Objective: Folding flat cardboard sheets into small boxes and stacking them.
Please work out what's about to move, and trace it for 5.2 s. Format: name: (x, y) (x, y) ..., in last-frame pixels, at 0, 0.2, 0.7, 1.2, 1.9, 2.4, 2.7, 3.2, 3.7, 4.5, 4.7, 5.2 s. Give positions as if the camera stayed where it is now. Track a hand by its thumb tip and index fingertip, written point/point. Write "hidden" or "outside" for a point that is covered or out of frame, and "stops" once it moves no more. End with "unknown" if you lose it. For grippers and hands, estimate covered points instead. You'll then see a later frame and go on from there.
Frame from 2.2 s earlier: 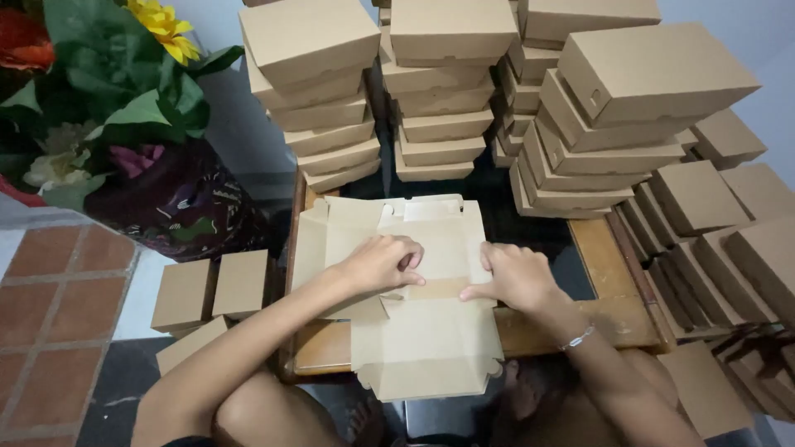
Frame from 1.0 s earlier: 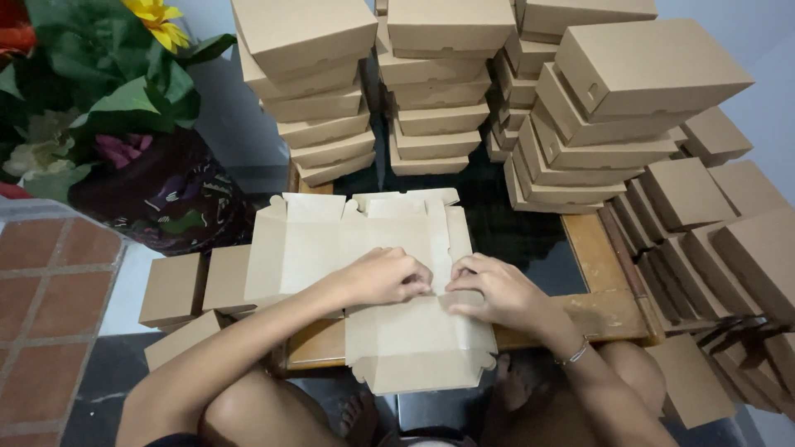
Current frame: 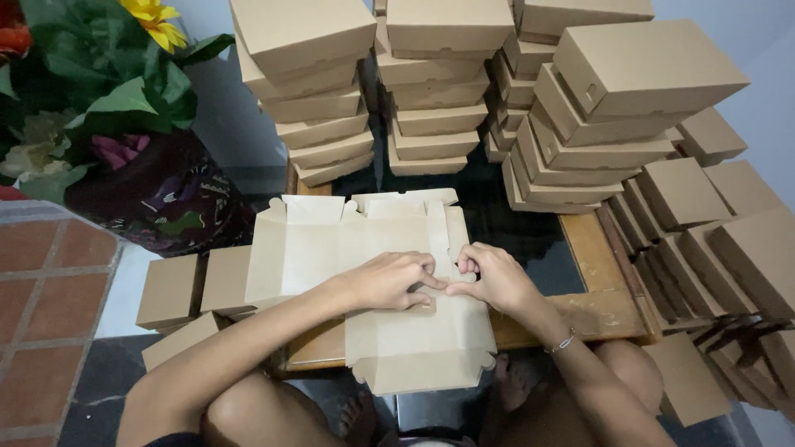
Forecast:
flat die-cut cardboard box sheet: (358, 251) (357, 252) (356, 251) (357, 250) (357, 249) (360, 250) (363, 248) (348, 260) (363, 251) (477, 279) stops
left hand: (427, 304)/(439, 292) (427, 303)/(437, 289) (426, 302)/(442, 285) (436, 318)/(436, 288) (430, 322)/(439, 286) (400, 266)/(404, 230) (404, 264)/(403, 196) (371, 203)/(367, 207) (312, 197)/(311, 205) (370, 251)/(368, 231) (382, 315)/(387, 287) (375, 298)/(365, 299)
right hand: (448, 295)/(466, 273) (447, 295)/(465, 271) (443, 295)/(461, 270) (432, 299)/(453, 269) (448, 294)/(475, 273) (465, 291)/(488, 275) (465, 292)/(488, 277) (466, 293)/(487, 278) (501, 304)/(455, 259) (524, 241)/(546, 248) (515, 238)/(527, 222) (443, 275)/(448, 260)

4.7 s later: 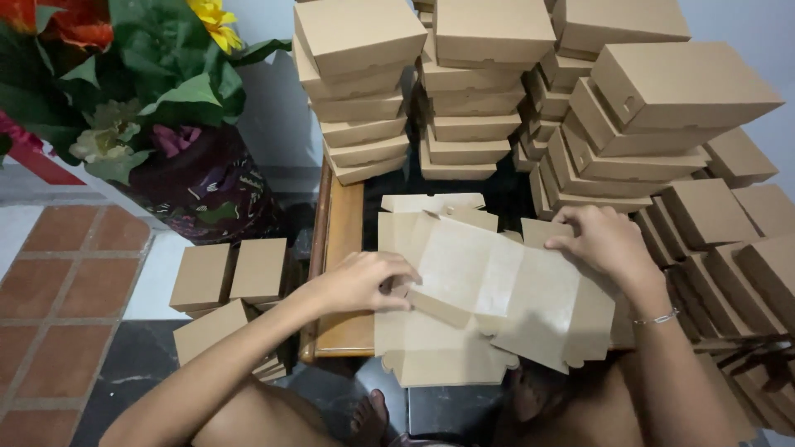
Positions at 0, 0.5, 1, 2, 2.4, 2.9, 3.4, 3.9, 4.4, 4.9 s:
flat die-cut cardboard box sheet: (507, 283) (507, 280) (510, 278) (511, 281) (510, 282) (511, 283) (512, 282) (513, 281) (511, 282) (485, 269)
left hand: (411, 310)/(417, 284) (403, 295)/(393, 295) (417, 303)/(415, 305) (411, 299)/(420, 270) (409, 292)/(425, 268) (411, 291)/(427, 266) (409, 292)/(423, 266) (411, 291)/(418, 260) (420, 251)/(425, 237) (385, 223)/(397, 217)
right hand: (544, 246)/(556, 231) (471, 276)/(476, 263) (435, 310)/(436, 307) (412, 314)/(434, 303) (395, 309)/(423, 295) (392, 312)/(420, 295) (410, 318)/(430, 302) (420, 318)/(429, 300) (436, 348)/(433, 314) (444, 342)/(436, 325)

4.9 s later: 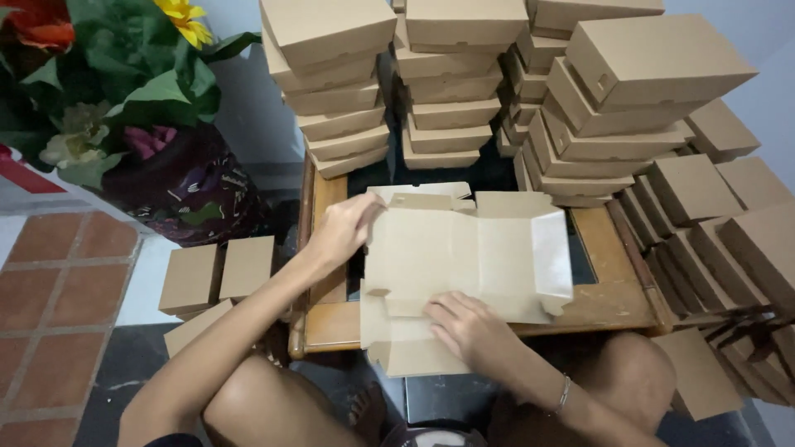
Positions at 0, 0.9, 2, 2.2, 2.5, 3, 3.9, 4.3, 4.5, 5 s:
flat die-cut cardboard box sheet: (470, 256) (448, 244) stops
left hand: (367, 215)/(380, 208) (399, 298)/(389, 292) (393, 287)/(392, 278) (385, 286)/(384, 274) (384, 288)/(379, 270) (386, 283)/(379, 275) (385, 276)/(380, 271) (385, 279)/(378, 272) (387, 280)/(380, 266) (418, 289)/(408, 286)
right hand: (431, 330)/(423, 314) (429, 285)/(435, 291) (430, 288)/(442, 281) (430, 288)/(441, 281) (425, 291)/(438, 276) (414, 292)/(430, 266) (374, 291)/(389, 268) (393, 291)/(417, 260) (419, 294)/(432, 268) (453, 289)/(444, 275)

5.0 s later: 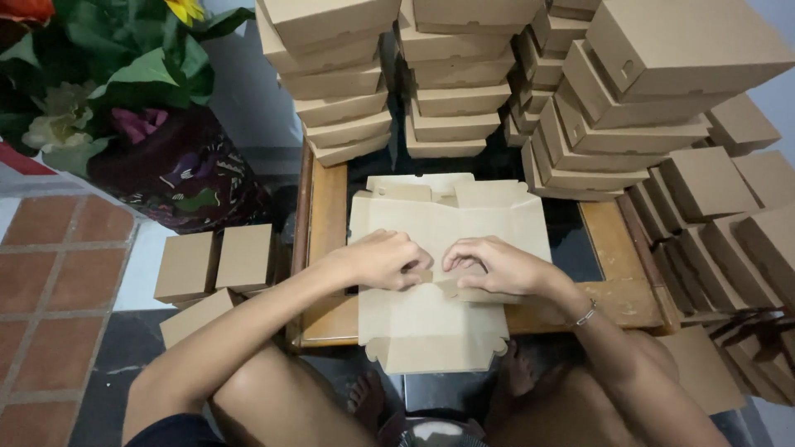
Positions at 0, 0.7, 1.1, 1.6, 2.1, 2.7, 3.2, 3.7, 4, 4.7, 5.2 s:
flat die-cut cardboard box sheet: (450, 236) (435, 236) (434, 236) (436, 235) (436, 234) (437, 234) (437, 233) (436, 236) (433, 237) (385, 232) (385, 232)
left hand: (420, 283)/(409, 280) (438, 301)/(428, 280) (431, 274)/(418, 276) (428, 262)/(424, 254) (414, 261)/(410, 269) (411, 267)/(408, 268) (414, 270)/(404, 269) (441, 273)/(423, 263) (441, 281)/(428, 281) (418, 308)/(410, 269) (425, 280)/(416, 278)
right hand: (457, 285)/(447, 270) (449, 319)/(440, 271) (441, 293)/(451, 269) (437, 276)/(452, 258) (432, 283)/(444, 256) (423, 281)/(442, 256) (441, 277)/(462, 253) (442, 281)/(465, 263) (456, 318)/(465, 273) (450, 306)/(454, 262) (453, 291)/(458, 271)

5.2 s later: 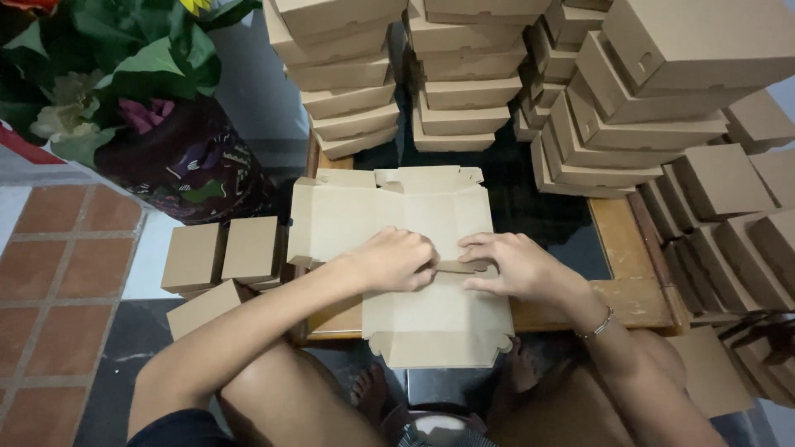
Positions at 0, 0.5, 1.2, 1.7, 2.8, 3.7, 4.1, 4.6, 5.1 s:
left hand: (431, 276)/(422, 274) (428, 255)/(420, 266) (426, 247)/(418, 249) (411, 254)/(408, 235) (409, 252)/(406, 235) (417, 247)/(405, 233) (417, 250)/(405, 235) (425, 250)/(419, 240) (411, 266)/(401, 263)
right hand: (459, 288)/(465, 267) (460, 264)/(463, 259) (452, 258)/(469, 253) (455, 264)/(479, 247) (422, 264)/(439, 242) (423, 262)/(450, 243) (453, 264)/(483, 243) (466, 275)/(479, 258) (457, 278)/(452, 255)

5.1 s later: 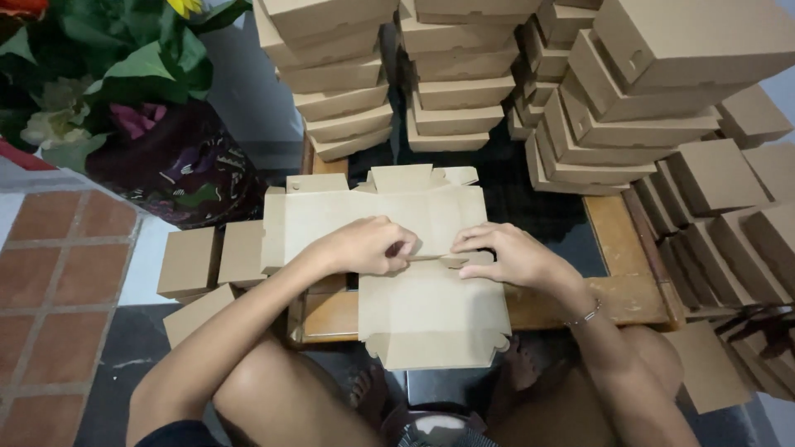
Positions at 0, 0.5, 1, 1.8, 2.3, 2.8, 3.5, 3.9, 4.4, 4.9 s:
left hand: (407, 267)/(397, 264) (445, 251)/(433, 267) (437, 266)/(435, 267) (431, 277)/(451, 250) (435, 280)/(451, 249) (437, 284)/(448, 237) (438, 298)/(435, 245) (440, 293)/(434, 245) (427, 256)/(425, 255) (426, 212)/(431, 214)
right hand: (453, 278)/(448, 254) (457, 262)/(451, 252) (455, 250)/(453, 251) (466, 252)/(474, 247) (460, 259)/(475, 245) (438, 262)/(461, 238) (441, 263)/(470, 228) (465, 264)/(489, 235) (473, 271)/(486, 238) (458, 217)/(459, 206)

